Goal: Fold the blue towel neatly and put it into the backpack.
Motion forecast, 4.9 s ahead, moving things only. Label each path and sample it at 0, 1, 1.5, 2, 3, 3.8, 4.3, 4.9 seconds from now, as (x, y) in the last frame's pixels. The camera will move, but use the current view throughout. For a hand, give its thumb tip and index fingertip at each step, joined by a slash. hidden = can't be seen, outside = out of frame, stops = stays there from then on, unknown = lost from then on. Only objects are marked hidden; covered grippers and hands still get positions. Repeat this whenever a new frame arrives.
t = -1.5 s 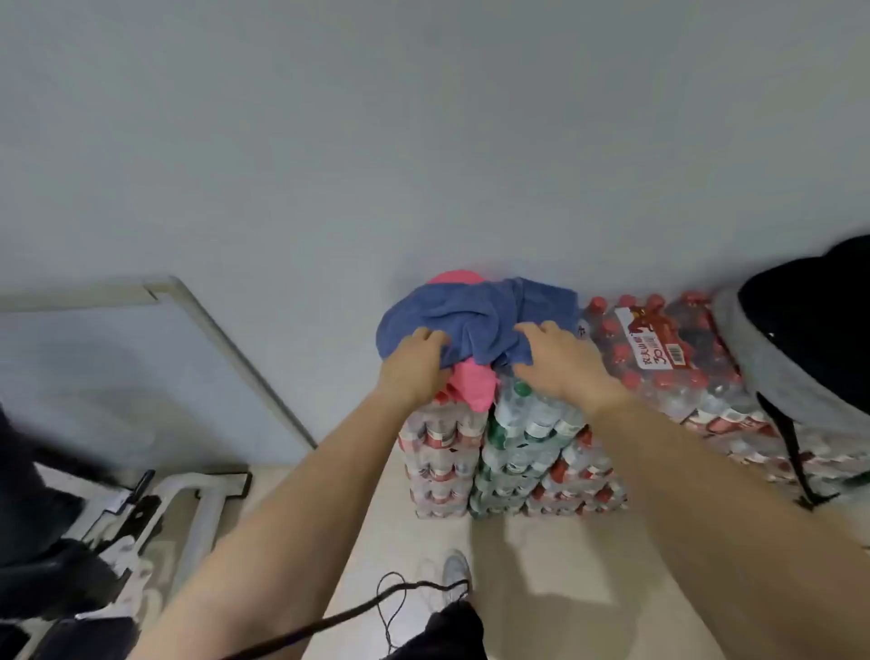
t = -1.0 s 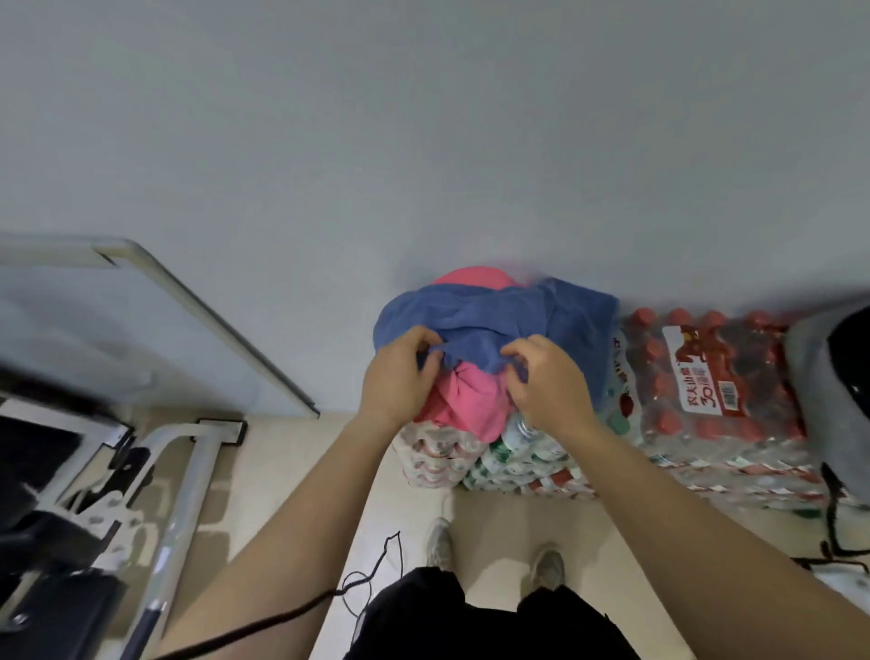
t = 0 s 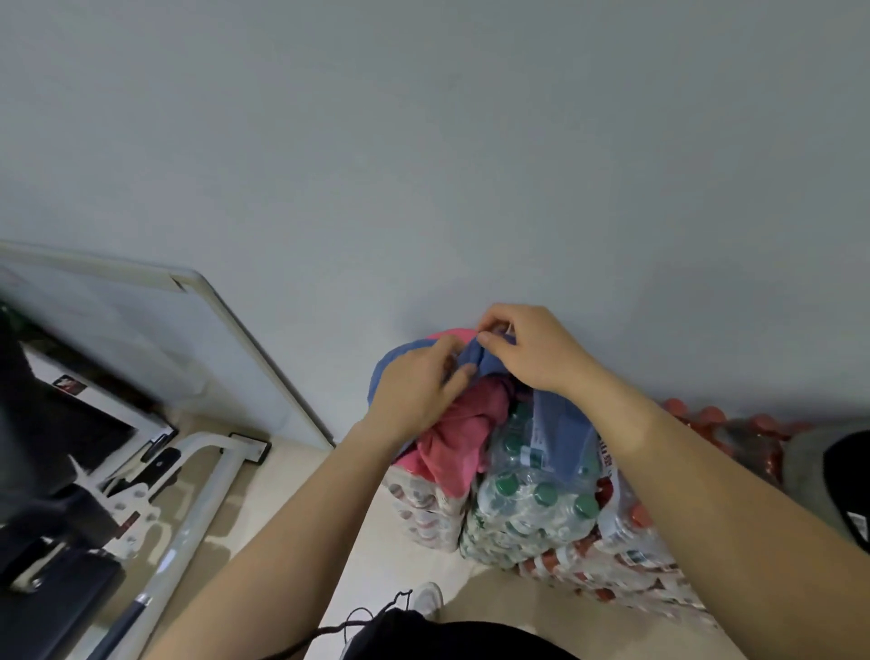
blue towel: (489, 367) (549, 350) (553, 364) (528, 348) (505, 360) (508, 368) (453, 407) (449, 406)
left hand: (465, 361)/(457, 360) (494, 301)/(502, 276) (527, 306)/(531, 308) (459, 267)/(463, 270) (502, 390)/(499, 390) (493, 395)/(503, 385) (370, 341)/(382, 336) (374, 340)/(384, 333)
right hand: (482, 335)/(478, 340) (553, 280)/(551, 282) (622, 359)/(608, 349) (655, 370)/(654, 378) (533, 428)/(526, 415) (504, 396)/(525, 403) (502, 426)/(492, 429) (474, 442)/(479, 426)

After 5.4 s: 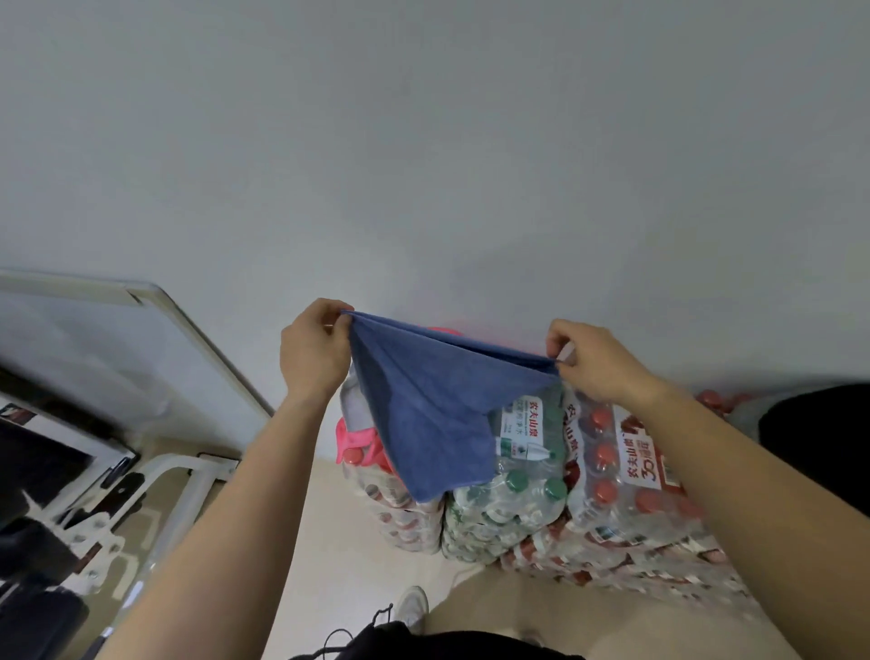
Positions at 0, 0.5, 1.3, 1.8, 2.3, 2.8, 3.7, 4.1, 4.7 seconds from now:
blue towel: (432, 395) (489, 380) (620, 341) (606, 403) (601, 401) (605, 386) (587, 404) (588, 406) (580, 445)
left hand: (342, 315)/(352, 313) (393, 279)/(401, 276) (471, 259)/(475, 254) (510, 297)/(515, 295) (521, 343)/(518, 348) (515, 329)/(525, 319) (504, 427)/(510, 415) (518, 428)/(498, 408) (524, 462)/(512, 413)
right hand: (567, 367)/(556, 362) (614, 367)/(622, 371) (815, 294)/(797, 293) (743, 332)/(739, 336) (704, 379)/(696, 396) (717, 347)/(705, 351) (668, 449)/(665, 440) (652, 448)/(684, 435) (634, 464)/(662, 419)

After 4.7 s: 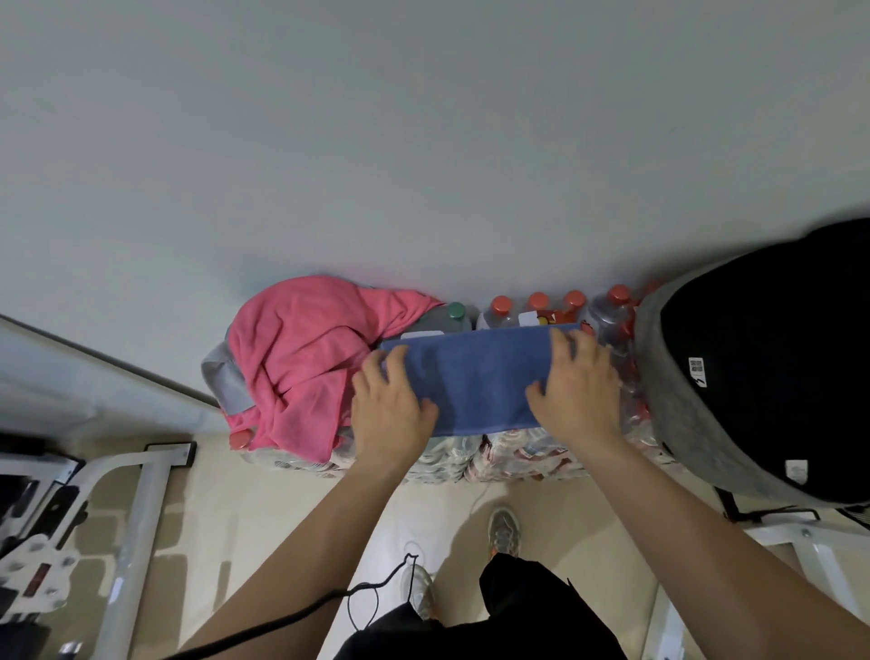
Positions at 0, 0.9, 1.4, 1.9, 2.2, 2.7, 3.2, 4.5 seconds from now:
blue towel: (478, 380) (485, 383) (487, 378) (523, 368) (540, 381) (534, 379) (532, 380) (538, 362)
left hand: (421, 410)/(401, 361) (408, 364)/(401, 351) (415, 358)/(405, 348) (515, 312)/(496, 302) (579, 346)/(568, 335) (518, 366)/(519, 333) (492, 359)/(489, 326) (505, 325)/(489, 315)
right hand: (536, 386)/(561, 332) (500, 403)/(487, 347) (486, 403)/(486, 340) (525, 380)/(536, 344) (588, 427)/(586, 391) (548, 371)/(553, 335) (537, 349)/(541, 317) (563, 320)/(564, 314)

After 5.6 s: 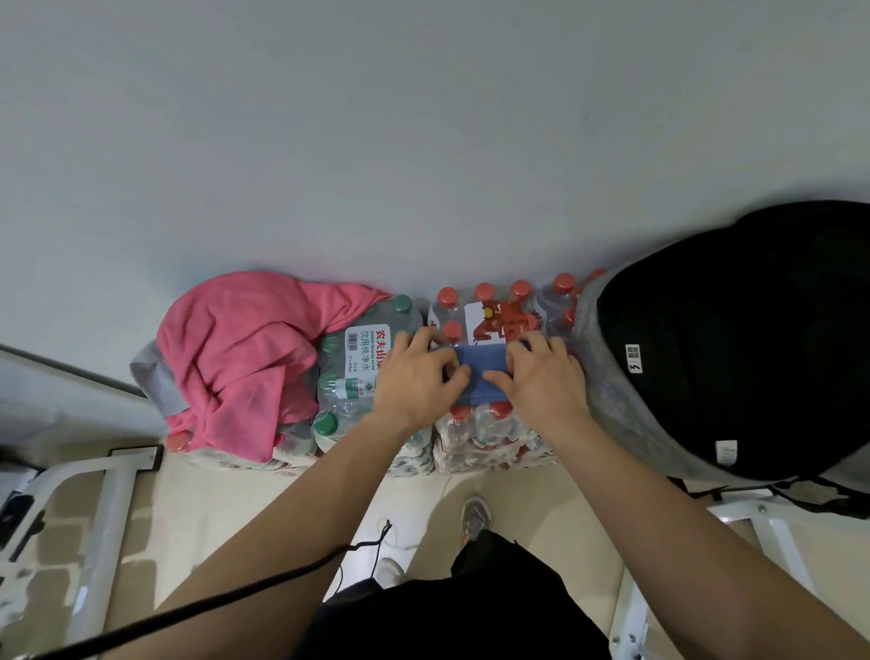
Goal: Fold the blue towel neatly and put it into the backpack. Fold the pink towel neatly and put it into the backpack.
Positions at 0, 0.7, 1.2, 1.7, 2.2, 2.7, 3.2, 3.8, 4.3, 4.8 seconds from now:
blue towel: (481, 373) (482, 369) (478, 375) (568, 363) (715, 326) (709, 293) (684, 276) (700, 269) (685, 277) (685, 277)
pink towel: (245, 354) (245, 354) (245, 354) (245, 354) (245, 354) (245, 354) (245, 354) (245, 354) (245, 354) (269, 349)
left hand: (465, 366)/(450, 370) (472, 350)/(467, 322) (473, 371)/(465, 346) (547, 364)/(537, 345) (677, 326)/(682, 302) (681, 294)/(667, 274) (614, 268)/(632, 250) (632, 275)/(634, 255) (417, 279)/(420, 269) (202, 358)/(199, 339)
right hand: (489, 370)/(514, 360) (489, 354)/(488, 328) (483, 375)/(484, 341) (579, 385)/(609, 343) (733, 328)/(772, 303) (680, 362)/(686, 306) (692, 321)/(691, 285) (688, 300)/(699, 255) (474, 287)/(463, 250) (278, 333)/(265, 302)

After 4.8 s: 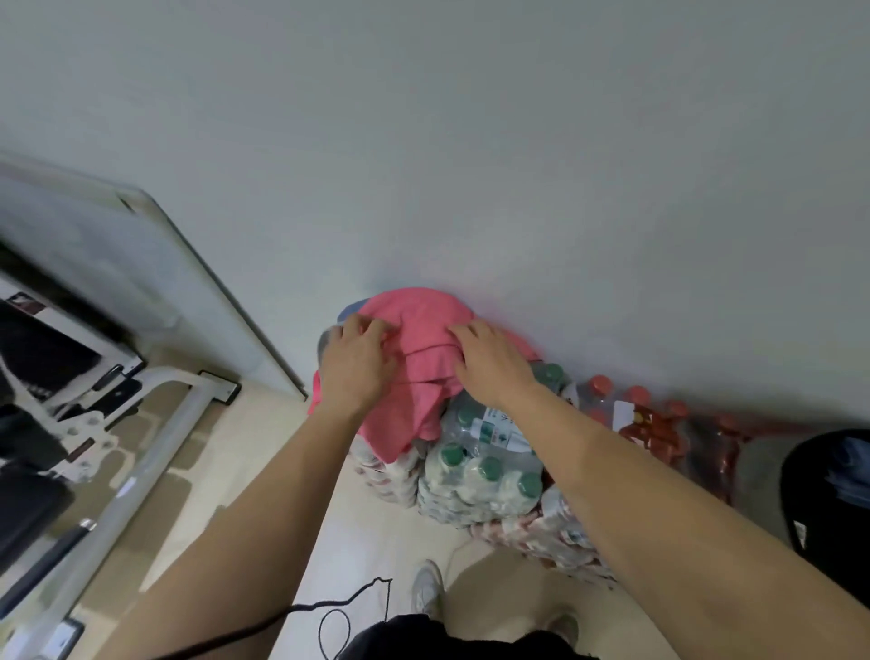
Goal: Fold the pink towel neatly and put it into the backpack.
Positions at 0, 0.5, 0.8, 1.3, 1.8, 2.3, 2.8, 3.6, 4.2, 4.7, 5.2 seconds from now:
pink towel: (419, 361) (446, 351) (503, 346) (575, 406) (582, 409) (616, 411) (611, 321) (627, 380) (605, 410) (590, 395) (620, 399)
gray towel: (325, 343) (361, 346) (400, 349) (528, 358) (610, 436) stops
left hand: (388, 353)/(388, 334) (419, 315)/(416, 313) (475, 305)/(480, 300) (567, 358)/(575, 354) (577, 413)/(579, 402) (623, 397)/(626, 387) (522, 255)/(536, 243) (628, 320)/(632, 314) (599, 375)/(603, 354) (557, 336)/(568, 335) (637, 336)/(632, 343)
right hand: (455, 358)/(452, 325) (496, 309)/(497, 312) (565, 302)/(559, 303) (654, 384)/(647, 382) (630, 443)/(618, 421) (693, 385)/(675, 375) (777, 260)/(770, 252) (662, 325)/(640, 292) (622, 356)/(610, 359) (617, 346)/(601, 332) (691, 372)/(682, 355)

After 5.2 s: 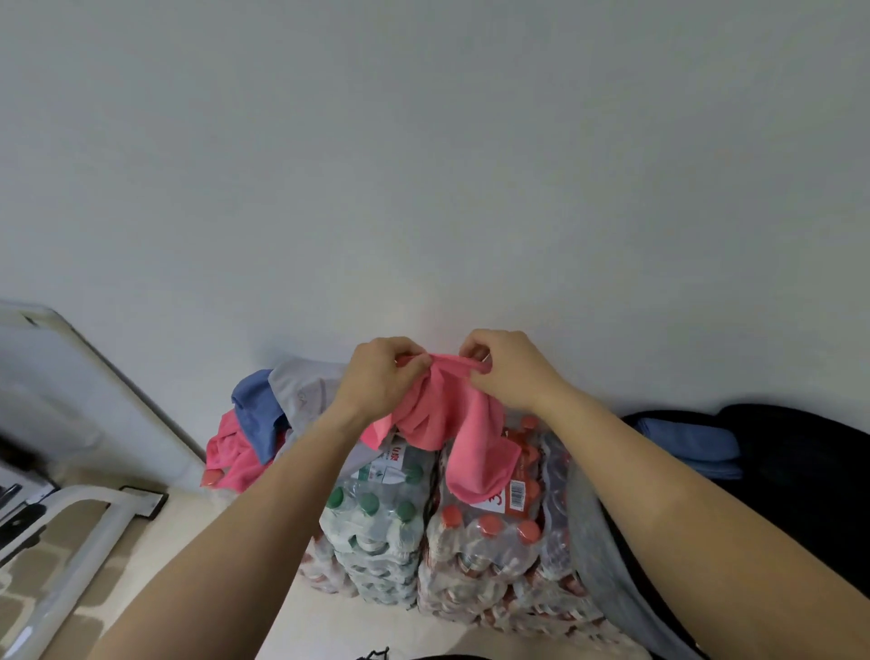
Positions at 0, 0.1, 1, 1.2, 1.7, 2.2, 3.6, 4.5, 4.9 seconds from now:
pink towel: (455, 415) (457, 411) (455, 425) (441, 432) (402, 407) (398, 402) (370, 420) (398, 399) (404, 364)
left hand: (425, 356)/(427, 362) (428, 345)/(430, 350) (384, 370)/(369, 372) (401, 398)/(403, 397) (399, 420)/(399, 414) (396, 424)/(393, 412) (286, 354)/(295, 345) (308, 317)/(316, 323) (301, 314)/(312, 307)
right hand: (471, 376)/(460, 365) (497, 380)/(482, 365) (514, 389)/(519, 393) (459, 404)/(457, 424) (405, 420)/(404, 417) (408, 428)/(392, 414) (443, 393)/(439, 376) (514, 355)/(505, 345) (524, 307)/(517, 312)

